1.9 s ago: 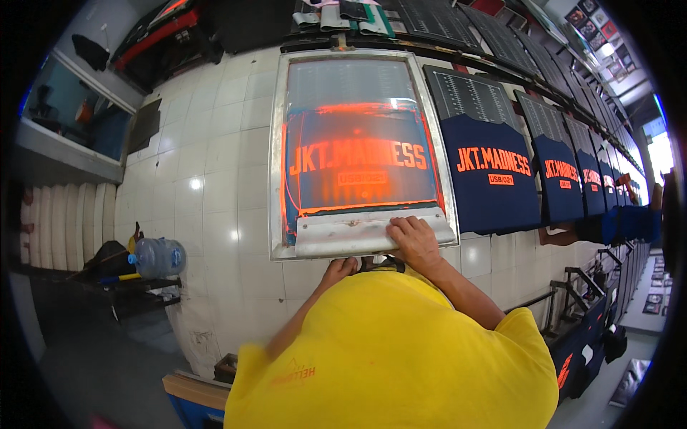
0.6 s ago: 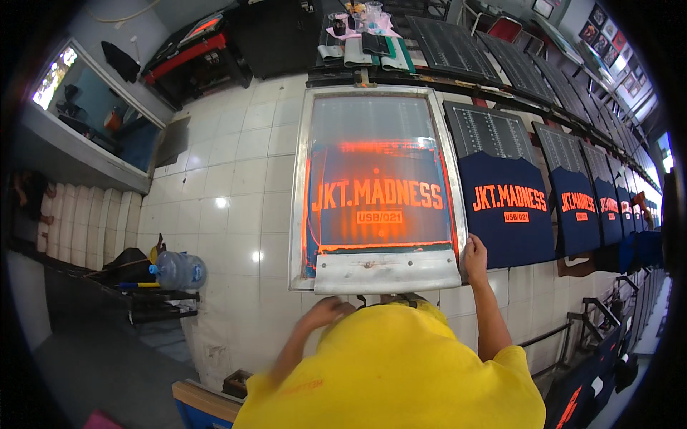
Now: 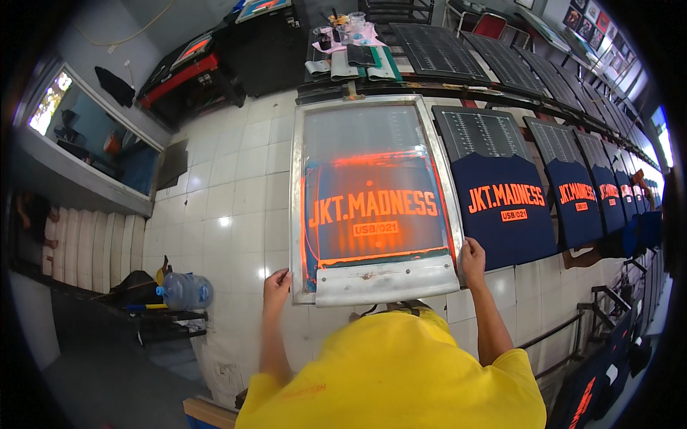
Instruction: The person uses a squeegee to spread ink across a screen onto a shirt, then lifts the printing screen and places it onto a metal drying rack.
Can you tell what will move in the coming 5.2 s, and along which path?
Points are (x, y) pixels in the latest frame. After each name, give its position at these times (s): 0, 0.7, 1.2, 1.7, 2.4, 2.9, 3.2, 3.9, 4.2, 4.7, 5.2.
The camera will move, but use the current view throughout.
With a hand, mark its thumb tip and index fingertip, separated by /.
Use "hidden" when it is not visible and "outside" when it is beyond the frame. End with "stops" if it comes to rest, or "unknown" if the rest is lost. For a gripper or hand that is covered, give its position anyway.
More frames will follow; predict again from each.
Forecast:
long aluminium squeegee: (386, 282) (386, 282) (381, 271) (389, 268) (391, 274) (385, 270) (387, 266) (386, 247) (380, 196) (374, 215) (377, 284)
left hand: (290, 274)/(290, 271) (284, 273)/(284, 273) (371, 306)/(380, 311) (372, 296)/(379, 308) (372, 298)/(381, 309) (332, 284)/(336, 267) (326, 280)/(332, 269) (324, 257)/(332, 246) (323, 213)/(328, 202) (311, 228)/(317, 217) (312, 288)/(321, 279)
right hand: (465, 242)/(460, 240) (459, 246)/(461, 241) (420, 285)/(410, 268) (423, 271)/(420, 262) (422, 276)/(419, 270) (424, 269)/(418, 259) (449, 267)/(447, 262) (446, 240)/(443, 234) (436, 193)/(433, 183) (437, 207)/(434, 202) (439, 276)/(435, 272)

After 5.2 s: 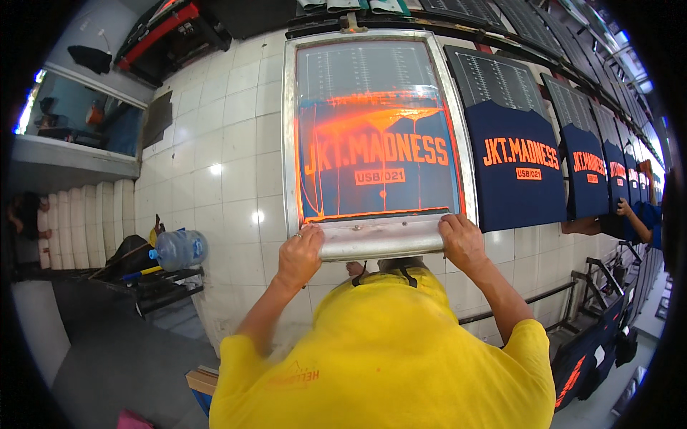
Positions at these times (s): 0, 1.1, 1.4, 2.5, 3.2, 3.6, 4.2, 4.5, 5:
long aluminium squeegee: (381, 237) (377, 172) (388, 249) (380, 167) (374, 109) (379, 110) (397, 234) (396, 233) (395, 200)
left hand: (310, 243)/(319, 233) (301, 183)/(309, 169) (317, 254)/(327, 243) (310, 179)/(318, 167) (300, 126)/(307, 117) (298, 124)/(306, 114) (319, 241)/(330, 231) (322, 243)/(333, 232) (323, 214)/(332, 201)
right hand: (449, 233)/(446, 228) (447, 169)/(444, 165) (457, 247)/(453, 241) (447, 172)/(444, 165) (443, 110)/(441, 107) (455, 109)/(454, 107) (462, 229)/(461, 226) (461, 232)/(459, 226) (459, 197)/(456, 191)

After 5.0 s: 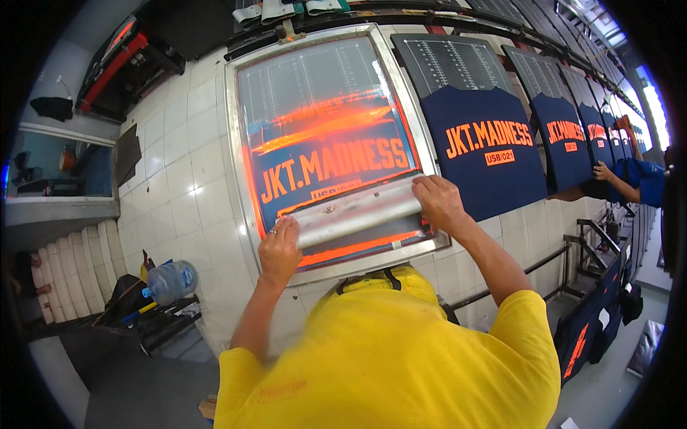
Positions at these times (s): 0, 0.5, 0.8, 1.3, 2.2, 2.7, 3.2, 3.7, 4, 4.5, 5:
long aluminium squeegee: (356, 212) (330, 136) (332, 177) (354, 239) (320, 123) (333, 183) (352, 248) stops
left hand: (287, 238)/(294, 224) (266, 169)/(269, 157) (261, 207)/(266, 192) (283, 259)/(290, 247) (250, 152)/(256, 142) (257, 213)/(260, 197) (290, 273)/(294, 258) (287, 273)/(278, 253) (256, 247)/(250, 237) (258, 238)/(259, 235) (257, 236)/(262, 238)
right hand: (424, 196)/(420, 191) (396, 116)/(392, 110) (406, 159)/(404, 155) (421, 227)/(416, 221) (393, 104)/(391, 102) (418, 164)/(414, 162) (416, 246)/(413, 233) (426, 227)/(433, 208) (444, 196)/(442, 189) (447, 191)/(446, 185) (448, 187)/(446, 184)

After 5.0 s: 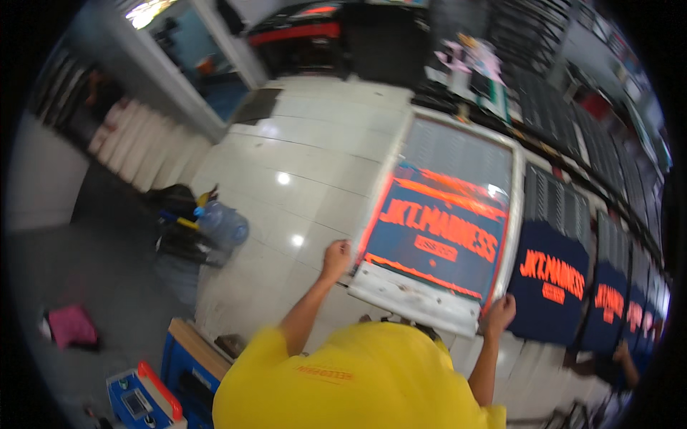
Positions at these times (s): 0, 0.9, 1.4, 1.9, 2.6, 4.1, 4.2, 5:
metal-framed JKT.MADNESS printing screen: (442, 213) (445, 219) (408, 206) (322, 199) (288, 174) (286, 96) (291, 90) (311, 46)
long aluminium squeegee: (413, 298) (413, 298) (374, 300) (307, 295) (280, 266) (269, 153) (274, 142) (292, 83)
left hand: (349, 241)/(348, 246) (340, 237)/(339, 239) (290, 236)/(295, 244) (218, 246)/(228, 254) (198, 233)/(210, 239) (224, 126)/(224, 136) (230, 116)/(232, 124) (254, 59)/(260, 63)
right hand: (503, 298)/(503, 296) (499, 299)/(498, 296) (471, 293)/(473, 284) (404, 267)/(403, 256) (363, 230)/(364, 219) (340, 143)/(345, 137) (344, 133)/(347, 129) (355, 82)/(360, 80)

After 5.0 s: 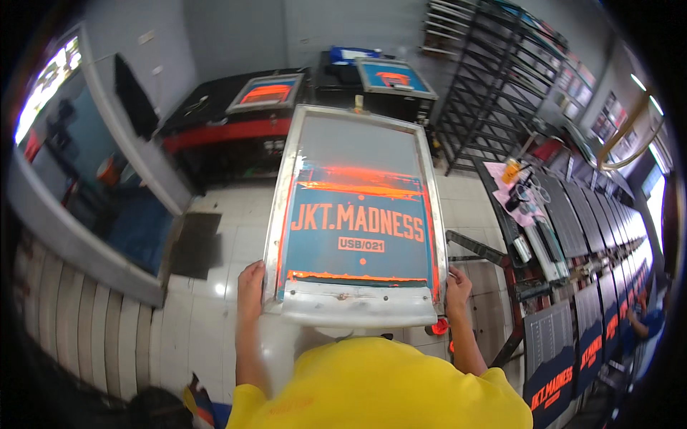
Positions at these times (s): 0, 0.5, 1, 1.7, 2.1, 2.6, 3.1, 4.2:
metal-framed JKT.MADNESS printing screen: (357, 210) (390, 151) (445, 108) (491, 102) (514, 122) (516, 125) (512, 122) (511, 128)
long aluminium squeegee: (360, 304) (362, 240) (422, 154) (481, 130) (508, 146) (515, 147) (513, 142) (524, 150)
left hand: (262, 263)/(272, 262) (270, 153)/(285, 155) (357, 82)/(365, 88) (443, 74)/(448, 78) (472, 96)/(477, 100) (482, 107)/(484, 109) (483, 101)/(485, 105) (496, 115)/(496, 119)
right hand: (448, 279)/(448, 268) (469, 255)/(469, 245) (499, 199)/(498, 193) (541, 180)/(540, 178) (559, 190)/(558, 190) (558, 177)/(556, 177) (552, 169)/(550, 169) (552, 166)/(550, 165)

